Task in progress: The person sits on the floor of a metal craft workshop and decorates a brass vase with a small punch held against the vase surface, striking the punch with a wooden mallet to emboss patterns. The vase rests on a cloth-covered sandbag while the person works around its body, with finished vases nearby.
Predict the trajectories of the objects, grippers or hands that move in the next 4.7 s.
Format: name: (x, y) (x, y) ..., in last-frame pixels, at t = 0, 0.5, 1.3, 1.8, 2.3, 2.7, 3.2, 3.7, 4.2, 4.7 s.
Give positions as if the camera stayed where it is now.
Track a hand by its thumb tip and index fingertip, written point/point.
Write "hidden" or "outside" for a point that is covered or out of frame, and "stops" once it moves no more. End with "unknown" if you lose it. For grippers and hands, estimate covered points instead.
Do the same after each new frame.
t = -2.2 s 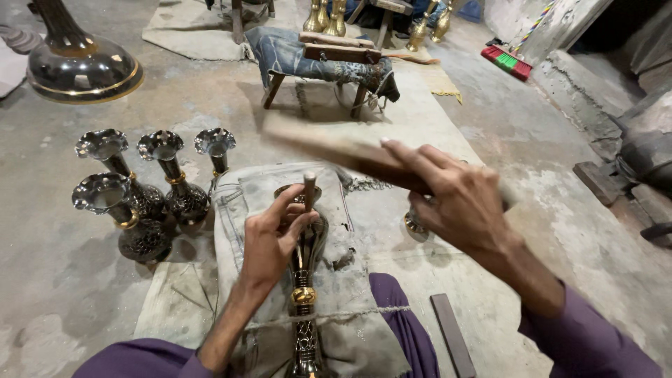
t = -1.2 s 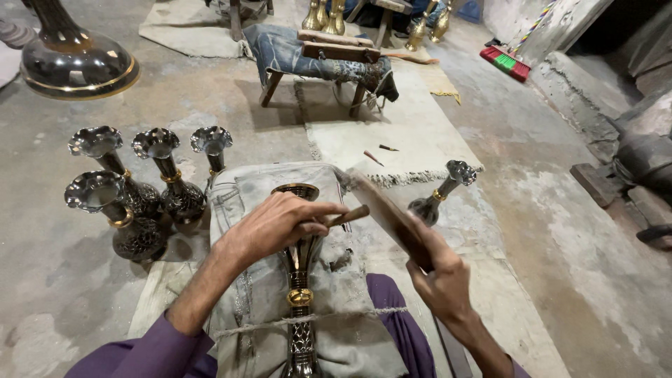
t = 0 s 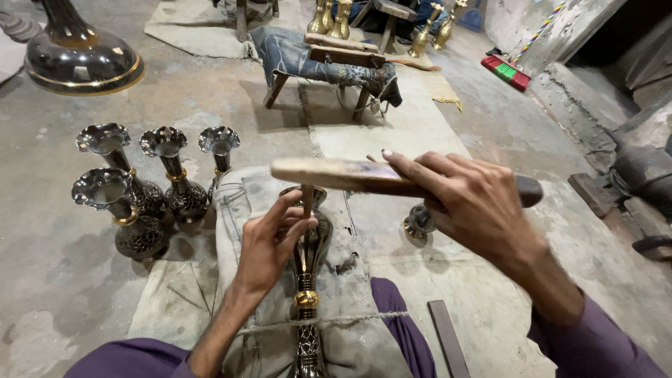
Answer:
long wooden mallet stick: (405, 180) (408, 187) (418, 183) (402, 186) (394, 188) (406, 197) (418, 209) (403, 189) (407, 180) (412, 210)
small metal punch: (308, 201) (297, 206) (311, 209) (297, 214) (290, 219) (300, 214) (304, 202) (310, 206) (325, 212) (336, 224)
left hand: (311, 222)/(307, 192) (307, 223)/(297, 198) (305, 230)/(308, 196) (300, 228)/(293, 202) (297, 230)/(290, 211) (301, 233)/(295, 203) (307, 226)/(303, 190) (308, 228)/(309, 196) (315, 231)/(325, 203) (320, 240)/(336, 218)
right hand: (426, 190)/(396, 154) (425, 201)/(392, 161) (437, 205)/(418, 166) (417, 191)/(385, 154) (409, 189)/(375, 161) (414, 210)/(391, 167) (426, 219)/(406, 189) (420, 216)/(408, 175) (417, 218)/(418, 180) (419, 231)/(420, 197)

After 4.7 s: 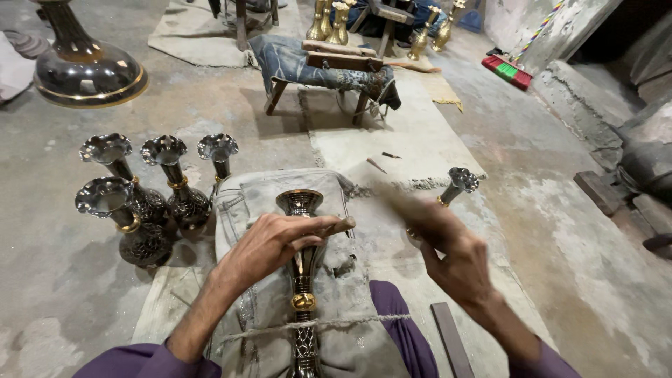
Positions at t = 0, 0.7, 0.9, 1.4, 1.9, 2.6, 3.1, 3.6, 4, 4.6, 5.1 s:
long wooden mallet stick: (412, 212) (410, 218) (403, 225) (319, 365) (296, 369) (408, 283) (416, 262) (411, 244) (414, 230) (408, 235) (408, 240)
small metal punch: (336, 228) (323, 225) (296, 226) hidden hidden (297, 189) (340, 194) (347, 202) (348, 202) (351, 210) (352, 214)
left hand: (320, 244)/(336, 222) (313, 242)/(320, 214) (303, 243)/(302, 217) (312, 341)/(309, 312) (123, 324)/(125, 304) (306, 203)/(299, 172) (333, 216)/(343, 183) (332, 217)/(350, 196) (333, 221)/(351, 194) (333, 225)/(354, 203) (336, 230)/(357, 204)
right hand: (419, 233)/(419, 198) (423, 238)/(421, 204) (420, 257)/(413, 223) (344, 375)/(338, 345) (330, 374)/(319, 347) (362, 330)/(370, 301) (382, 300)/(386, 289) (404, 273)/(416, 242) (413, 267)/(428, 230) (417, 273)/(426, 227) (414, 279)/(425, 237)

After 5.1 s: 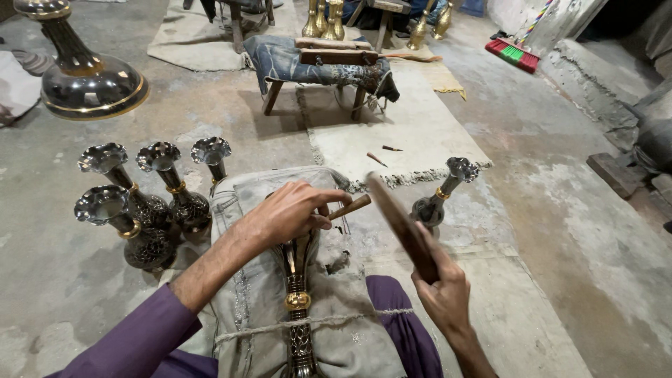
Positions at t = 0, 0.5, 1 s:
long wooden mallet stick: (406, 232) (419, 231) (431, 239)
right hand: (414, 271)/(422, 228) (414, 275)/(425, 232) (417, 280)/(430, 239)

